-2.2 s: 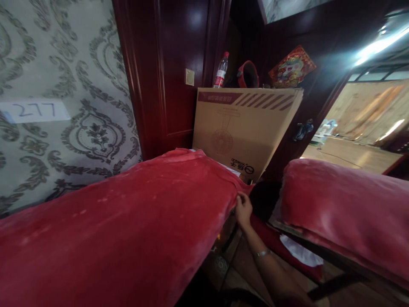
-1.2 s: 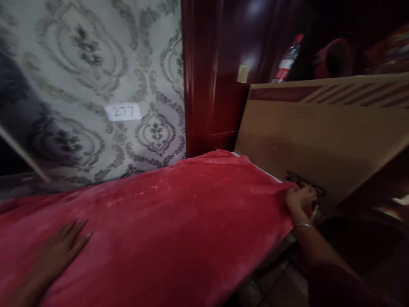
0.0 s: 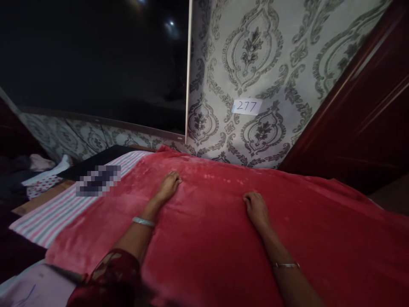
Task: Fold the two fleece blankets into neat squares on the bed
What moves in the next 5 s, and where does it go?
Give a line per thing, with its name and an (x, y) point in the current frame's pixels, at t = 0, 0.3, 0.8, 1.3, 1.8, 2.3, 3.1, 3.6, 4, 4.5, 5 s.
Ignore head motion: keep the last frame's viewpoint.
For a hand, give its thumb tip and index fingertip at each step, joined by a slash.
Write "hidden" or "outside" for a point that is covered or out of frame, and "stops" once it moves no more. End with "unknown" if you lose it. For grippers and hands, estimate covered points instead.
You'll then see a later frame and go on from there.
red fleece blanket: (233, 230) (230, 229) (229, 222) (233, 222) (231, 217) (232, 216) (255, 238) (261, 251) (279, 292) (292, 187) (248, 218)
left hand: (179, 180)/(180, 184) (178, 178)/(180, 181) (179, 181)/(179, 186) (165, 193)/(166, 184) (152, 182)/(158, 184) (143, 179)/(148, 177) (126, 200)/(128, 200) (108, 205)/(116, 203) (71, 148)/(66, 152) outside (117, 121)/(118, 119)
right hand: (245, 198)/(243, 201) (250, 195)/(248, 197) (238, 205)/(239, 204) (241, 207)/(242, 204) (244, 205)/(246, 205) (249, 209)/(249, 208) (284, 238)/(278, 233) (294, 247)/(289, 246) (359, 216)/(348, 212) unknown

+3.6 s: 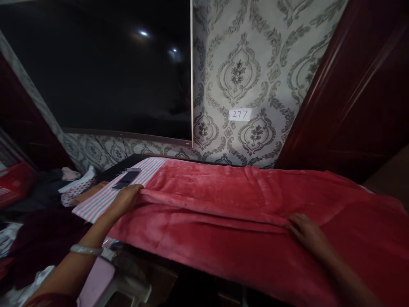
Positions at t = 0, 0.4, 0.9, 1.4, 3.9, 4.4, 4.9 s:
red fleece blanket: (256, 222) (259, 229) (261, 162) (243, 195) (265, 207) (264, 209) (259, 209)
left hand: (139, 192)/(144, 192) (124, 149)/(119, 152) (76, 98)/(74, 97) (145, 132)/(145, 131) unknown
right hand: (285, 222)/(283, 223) (322, 185)/(316, 185) unknown

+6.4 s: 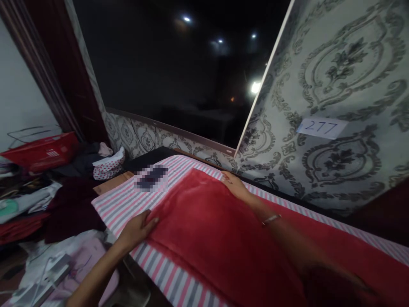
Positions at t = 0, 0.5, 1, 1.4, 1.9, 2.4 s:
red fleece blanket: (249, 247) (215, 227) (204, 212) (203, 212) (244, 228) (297, 265)
right hand: (222, 179)/(219, 173) (194, 174)/(198, 175) (191, 164)/(192, 165) (191, 168)/(191, 168) (205, 235)/(200, 233) (249, 265)/(237, 257)

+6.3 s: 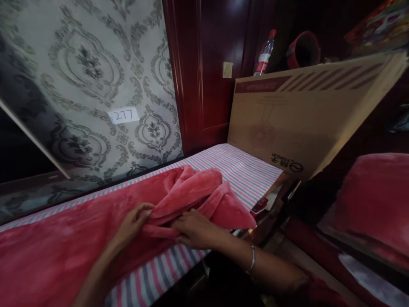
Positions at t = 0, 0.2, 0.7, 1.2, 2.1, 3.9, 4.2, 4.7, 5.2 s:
red fleece blanket: (112, 230) (117, 224) (130, 220) (140, 212) (106, 237) (220, 166) (210, 187) (206, 192) (214, 187)
left hand: (154, 211)/(156, 211) (152, 221)/(155, 218) (217, 194)/(220, 189) (220, 177)/(223, 180) unknown
right hand: (176, 238)/(172, 233) (202, 222)/(202, 221) (236, 199)/(229, 195) (231, 183)/(227, 181) (234, 162)/(233, 149) (298, 128)/(305, 128) (276, 157)/(281, 156) (281, 162)/(285, 161) (275, 164)/(283, 164)

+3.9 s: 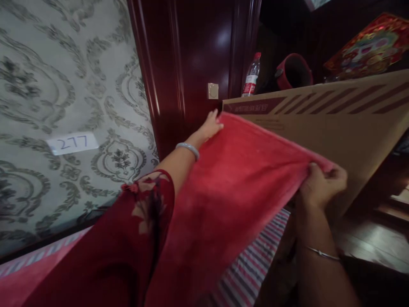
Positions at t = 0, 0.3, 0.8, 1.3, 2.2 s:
red fleece blanket: (204, 213) (193, 242) (187, 250) (201, 237) (208, 237)
left hand: (220, 126)/(219, 111) (206, 179)/(204, 177) (189, 188)/(188, 189) (213, 179)/(209, 179) (219, 175)/(216, 169)
right hand: (310, 165)/(322, 166) (282, 196)/(288, 195) (288, 203)/(293, 202) (281, 204)/(290, 204) (280, 205)/(277, 201)

